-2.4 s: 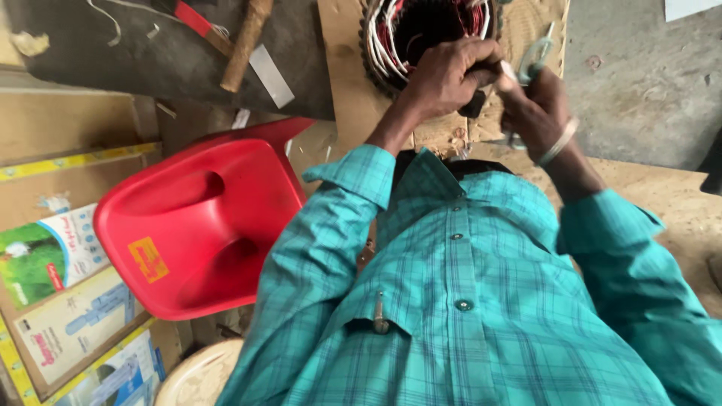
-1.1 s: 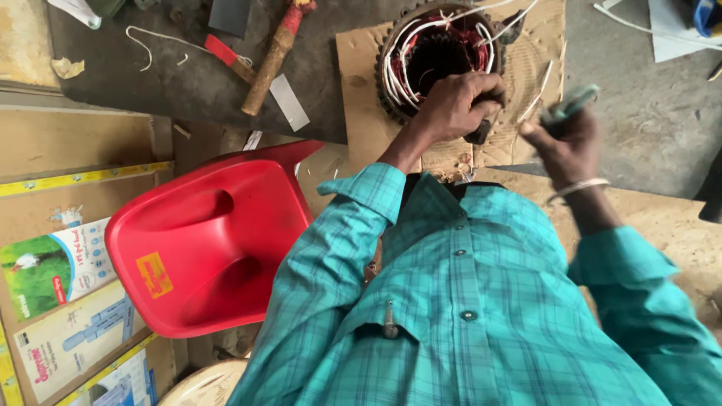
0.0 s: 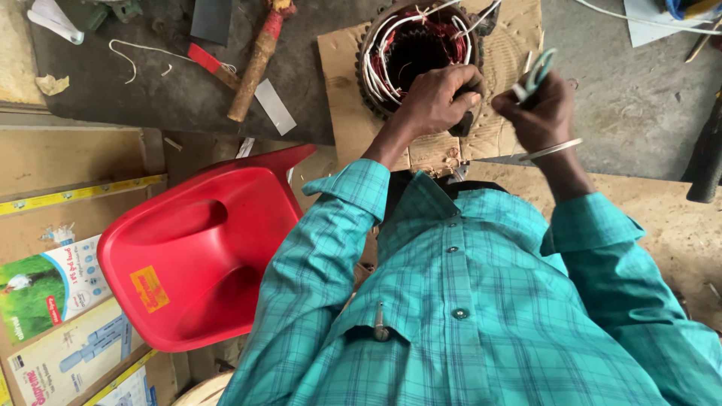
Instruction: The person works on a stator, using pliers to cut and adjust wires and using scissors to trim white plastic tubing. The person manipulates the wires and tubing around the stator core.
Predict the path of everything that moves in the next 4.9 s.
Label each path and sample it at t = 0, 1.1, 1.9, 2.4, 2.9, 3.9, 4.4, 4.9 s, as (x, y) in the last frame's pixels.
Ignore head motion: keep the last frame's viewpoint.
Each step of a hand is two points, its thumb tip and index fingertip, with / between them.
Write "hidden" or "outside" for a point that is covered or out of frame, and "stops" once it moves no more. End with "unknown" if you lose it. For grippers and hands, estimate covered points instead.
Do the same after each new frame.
green-handled scissors: (532, 81) (532, 107) (523, 111) (520, 111) (502, 100) (544, 118) (587, 80) (512, 85)
right hand: (491, 105)/(511, 94) (511, 94)/(520, 94) (499, 121)/(516, 90) (499, 102)/(516, 97) (495, 105)/(506, 104) (522, 121)/(548, 106) (536, 98)/(560, 93) (483, 99)/(507, 80)

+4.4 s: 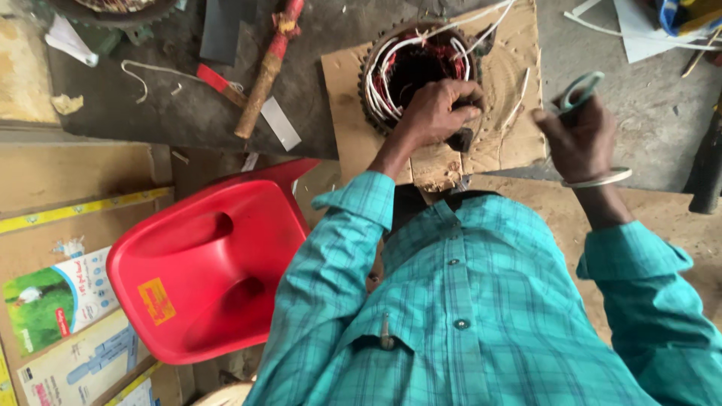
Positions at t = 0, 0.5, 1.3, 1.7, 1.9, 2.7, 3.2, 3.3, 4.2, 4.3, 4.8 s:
green-handled scissors: (575, 97) (503, 103) (507, 109) (507, 101) (491, 102) (497, 129) (487, 125) (505, 104) (540, 88) (512, 88) (531, 95)
right hand: (527, 114)/(550, 109) (476, 117)/(498, 98) (496, 110)/(502, 113) (478, 124)/(501, 109) (480, 134)/(500, 99) (482, 116)/(487, 118) (486, 114)/(491, 116) (482, 112)/(490, 111) (496, 128)/(522, 98) (481, 121)/(500, 107) (504, 109)/(520, 90)

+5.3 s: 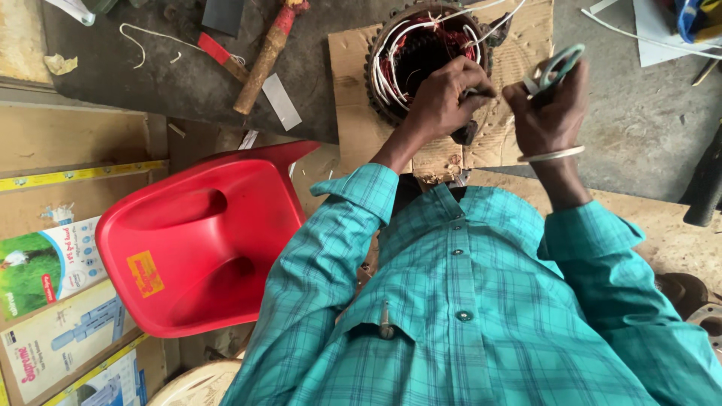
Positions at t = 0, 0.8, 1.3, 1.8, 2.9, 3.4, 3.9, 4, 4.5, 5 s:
green-handled scissors: (547, 77) (515, 89) (514, 114) (516, 97) (527, 96) (505, 109) (546, 105) (549, 96) (521, 98) (527, 91)
right hand: (507, 93)/(542, 75) (491, 123)/(516, 90) (503, 118)/(522, 101) (498, 121)/(519, 103) (491, 127)/(521, 105) (491, 131)/(520, 104) (509, 113)/(531, 91) (508, 108)/(530, 86) (493, 114)/(518, 95) (507, 101)/(537, 82)

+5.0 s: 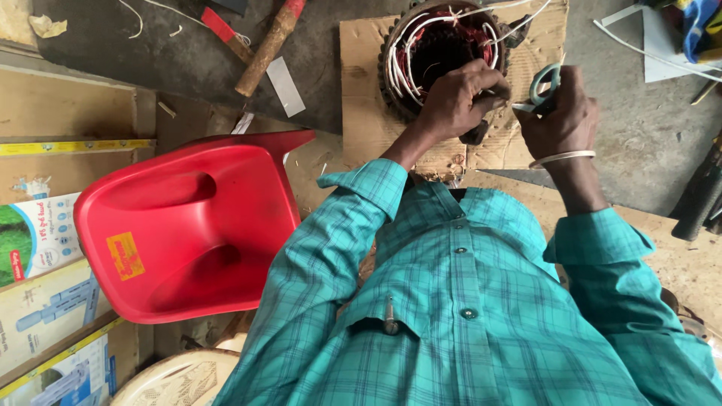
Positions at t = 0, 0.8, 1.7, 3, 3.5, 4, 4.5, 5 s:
green-handled scissors: (539, 95) (557, 123) (523, 113) (544, 116) (550, 121) (574, 116) (563, 95) (536, 102)
right hand: (518, 103)/(551, 86) (550, 102)/(559, 105) (510, 125)/(533, 96) (509, 126)/(532, 125) (520, 138)/(548, 113) (546, 125)/(574, 110) (520, 107)/(553, 76) (508, 107)/(541, 91)

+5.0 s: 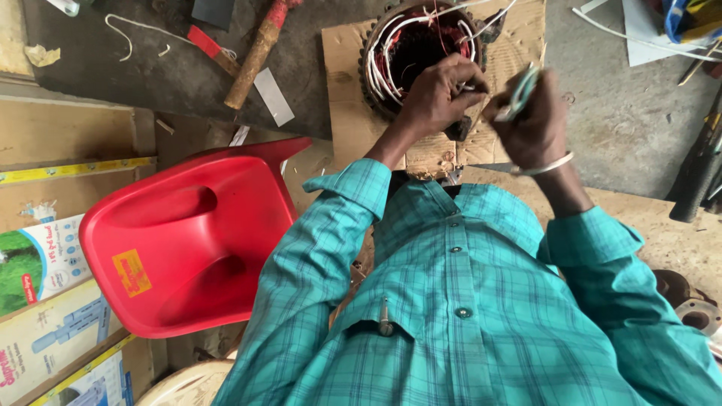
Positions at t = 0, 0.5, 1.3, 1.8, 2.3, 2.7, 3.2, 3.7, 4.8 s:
green-handled scissors: (518, 96) (522, 92) (533, 93) (525, 86) (519, 84) (520, 86) (541, 134) (484, 147) (512, 123)
left hand: (486, 100)/(482, 90) (486, 98)/(485, 91) (482, 99)/(481, 97) (481, 106)/(482, 98) (478, 111)/(483, 102) (479, 112)/(486, 105) (478, 111)/(477, 111) (477, 110)/(475, 103) (470, 120)/(474, 101)
right hand: (491, 103)/(521, 85) (505, 107)/(533, 75) (504, 96)/(522, 82) (494, 116)/(519, 93) (497, 112)/(495, 98) (507, 98)/(499, 102) (532, 115)/(536, 115) (492, 119)/(484, 125) (497, 139)/(516, 115)

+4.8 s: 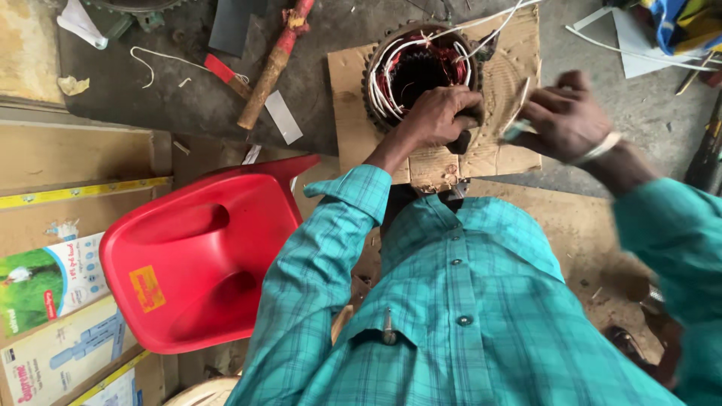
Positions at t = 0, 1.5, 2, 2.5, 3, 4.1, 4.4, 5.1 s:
green-handled scissors: (517, 132) (590, 129) (586, 149) stops
left hand: (475, 129)/(478, 111) (440, 153)/(437, 134) (416, 137)/(417, 117) (420, 139)/(425, 133) (428, 155)/(429, 148) (427, 141)/(442, 133) (432, 147)/(446, 137) (478, 135)/(480, 126)
right hand: (502, 146)/(519, 123) (571, 139)/(607, 107) (494, 119)/(495, 113) (479, 144)/(483, 140) (439, 166)/(437, 166) (443, 149)/(436, 155) (444, 154)/(439, 157) (472, 150)/(488, 141)

